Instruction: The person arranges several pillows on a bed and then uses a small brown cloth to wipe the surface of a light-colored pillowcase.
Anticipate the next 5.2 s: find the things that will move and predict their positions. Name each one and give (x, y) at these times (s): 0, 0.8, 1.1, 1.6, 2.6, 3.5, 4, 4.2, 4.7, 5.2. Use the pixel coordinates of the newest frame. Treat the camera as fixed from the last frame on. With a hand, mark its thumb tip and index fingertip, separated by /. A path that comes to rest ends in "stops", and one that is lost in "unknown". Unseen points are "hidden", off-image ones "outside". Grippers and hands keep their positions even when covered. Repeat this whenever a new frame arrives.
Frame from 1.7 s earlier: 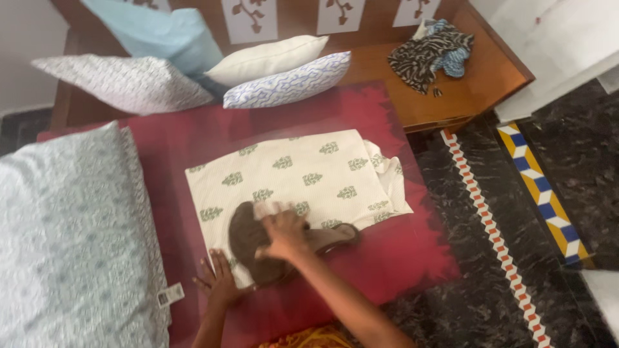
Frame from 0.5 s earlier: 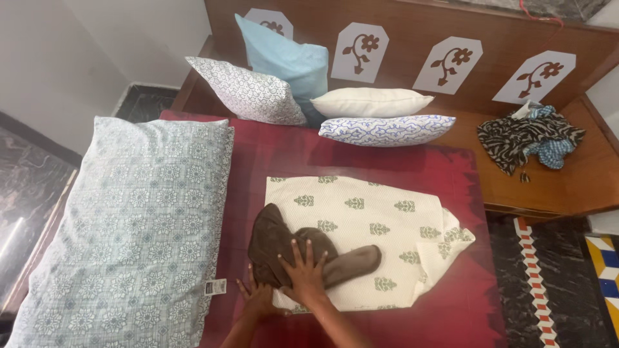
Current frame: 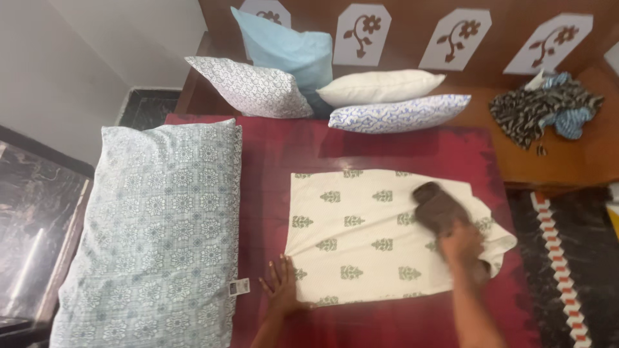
small brown cloth: (445, 217) (322, 224) (331, 201) (313, 211) (340, 220) (365, 234) (401, 227) (351, 254) (492, 193) (487, 133)
cream pillowcase with green motifs: (382, 237) (382, 223) (378, 218) (374, 220) (391, 234) (389, 238) (387, 238) (361, 253) (345, 259) (352, 263)
left hand: (316, 311)/(284, 256) (319, 300)/(284, 255) (320, 295)/(281, 256) (317, 295)/(282, 256) (319, 295)/(284, 252) (314, 293)/(281, 248) (334, 249)/(322, 226) (328, 219)/(319, 203) (310, 248)/(291, 220) (297, 241)/(299, 226)
right hand: (443, 230)/(452, 212) (298, 257)/(283, 226) (299, 189)/(301, 160) (287, 230)/(270, 212) (336, 243)/(336, 223) (368, 262)/(355, 241) (382, 240)/(392, 225) (359, 260)/(365, 244) (484, 189)/(509, 178) (503, 156)/(513, 134)

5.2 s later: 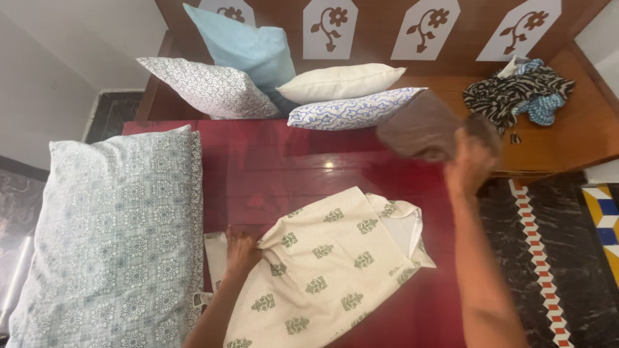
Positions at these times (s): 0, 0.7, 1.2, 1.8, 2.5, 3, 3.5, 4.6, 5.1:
small brown cloth: (435, 130) (422, 159) stops
cream pillowcase with green motifs: (319, 266) (318, 272) (312, 190) (303, 210) (305, 208) (305, 213) (306, 213) (315, 235) (321, 232)
left hand: (262, 249)/(264, 233) (218, 234)/(220, 233) (195, 221)/(202, 219) (247, 275)/(245, 256) (255, 279)/(251, 254) (255, 283)/(251, 255) (258, 284)/(253, 255) (257, 296)/(257, 284) (276, 293)/(255, 261)
right hand: (456, 152)/(463, 130) (390, 200)/(396, 195) (452, 208)/(461, 201) (392, 246)/(395, 244) (402, 251)/(405, 251) (389, 240)/(389, 238) (379, 245)/(387, 238) (398, 279)/(400, 274) (354, 270)/(362, 248)

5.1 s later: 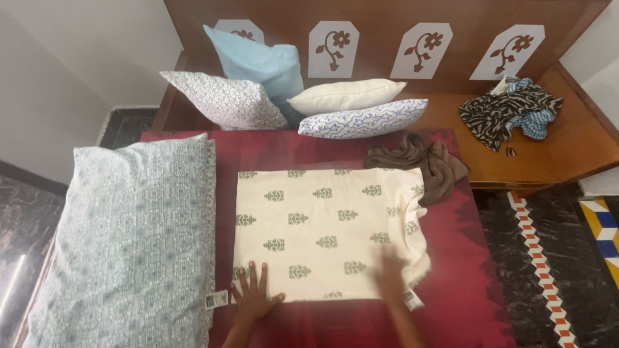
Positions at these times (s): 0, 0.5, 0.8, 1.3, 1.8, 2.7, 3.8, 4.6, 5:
small brown cloth: (424, 162) (424, 162) (416, 156) (500, 144) (440, 197) (409, 221) (404, 225) (394, 202) (299, 234)
cream pillowcase with green motifs: (327, 234) (327, 231) (333, 233) (348, 244) (338, 249) (335, 246) (334, 237) (337, 240) (343, 234)
left hand: (285, 296)/(264, 265) (282, 279)/(266, 254) (285, 285)/(269, 267) (285, 284)/(266, 266) (290, 295)/(269, 271) (282, 286)/(258, 258) (254, 179)/(251, 182) (264, 273)/(249, 254) (265, 272)/(251, 254)
right hand: (361, 269)/(368, 248) (437, 186)/(460, 190) (417, 155)/(437, 155) (503, 137)/(530, 138) (463, 164)/(475, 151) (414, 225)/(418, 218) (394, 238)/(408, 226) (378, 216)/(403, 196) (280, 232)/(293, 209)

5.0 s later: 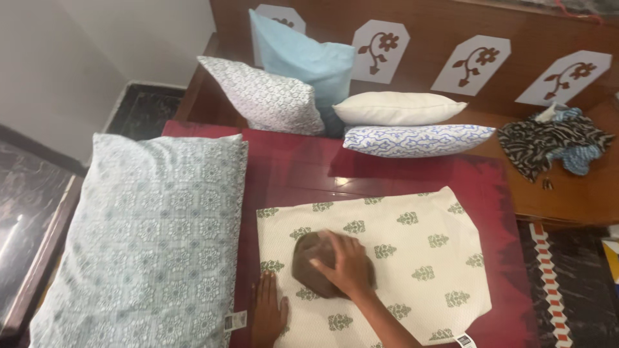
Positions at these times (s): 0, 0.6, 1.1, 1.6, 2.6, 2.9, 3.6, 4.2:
small brown cloth: (329, 264) (330, 266) (437, 206) (366, 257) (361, 245) (382, 204) (311, 250) (469, 222)
cream pillowcase with green motifs: (375, 271) (375, 264) (369, 272) (379, 265) (377, 264) (374, 267) (368, 265) (362, 268)
right hand: (313, 262)/(328, 236) (314, 282)/(312, 262) (431, 223)/(445, 201) (350, 294)/(373, 257) (362, 246)/(364, 229) (380, 213)/(397, 203) (302, 268)/(308, 247) (473, 225)/(483, 224)

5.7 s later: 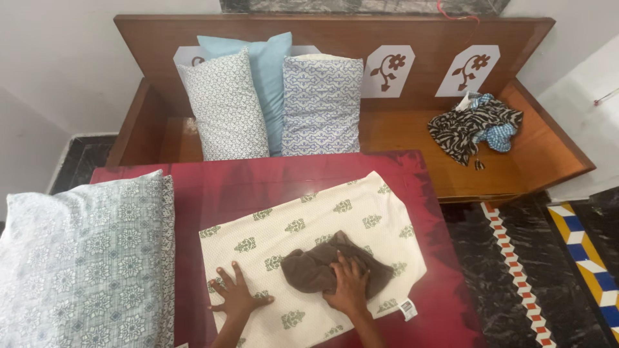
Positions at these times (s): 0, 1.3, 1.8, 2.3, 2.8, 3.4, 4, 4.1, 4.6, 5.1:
small brown cloth: (334, 270) (313, 278) (291, 309) (393, 268) (340, 271) (357, 263) (421, 249) (409, 262) (321, 269) (326, 266)
cream pillowcase with green motifs: (314, 259) (303, 253) (303, 253) (306, 255) (308, 258) (304, 257) (303, 260) (306, 261) (312, 261) (311, 255)
left hand: (275, 299)/(233, 263) (267, 330)/(234, 278) (257, 346)/(231, 286) (261, 343)/(232, 286) (263, 346)/(233, 288) (257, 343)/(228, 285) (260, 342)/(231, 282) (262, 343)/(233, 284) (260, 337)/(230, 282) (253, 284)/(213, 249)
right hand: (326, 294)/(333, 265) (320, 292)/(318, 269) outside/(266, 321) (410, 285)/(415, 272) (325, 283)/(341, 256) (376, 285)/(375, 263) (426, 257)/(447, 230) (405, 255)/(423, 228) (346, 288)/(342, 238) (328, 307)/(308, 262)

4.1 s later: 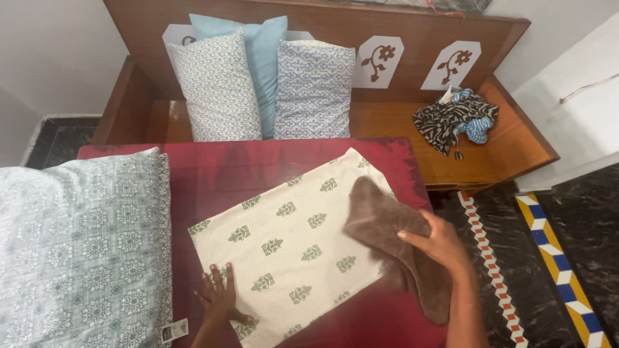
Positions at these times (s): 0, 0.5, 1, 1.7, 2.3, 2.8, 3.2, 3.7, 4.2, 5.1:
small brown cloth: (401, 242) (316, 249) (319, 249) (310, 202) (325, 165) (299, 182) (395, 183) (291, 257) (388, 266) (409, 266)
cream pillowcase with green motifs: (298, 244) (304, 243) (302, 238) (297, 215) (312, 226) (312, 221) (306, 226) (296, 250) (283, 268) (278, 272)
left hand: (255, 321)/(226, 265) (253, 316)/(223, 262) (245, 265)/(205, 231) (251, 264)/(212, 224) (248, 269)/(216, 222) (246, 271)/(213, 224) (245, 267)/(212, 220) (240, 245)/(223, 226) (244, 310)/(232, 281) (200, 314)/(197, 296)
right hand: (399, 234)/(415, 211) (340, 267)/(338, 220) (320, 286)/(302, 243) (325, 196)/(316, 175) (311, 171)/(322, 152) (319, 180)/(316, 168) (394, 189)/(411, 170) (300, 282)/(305, 252) (389, 283)/(417, 265) (413, 273)/(435, 263)

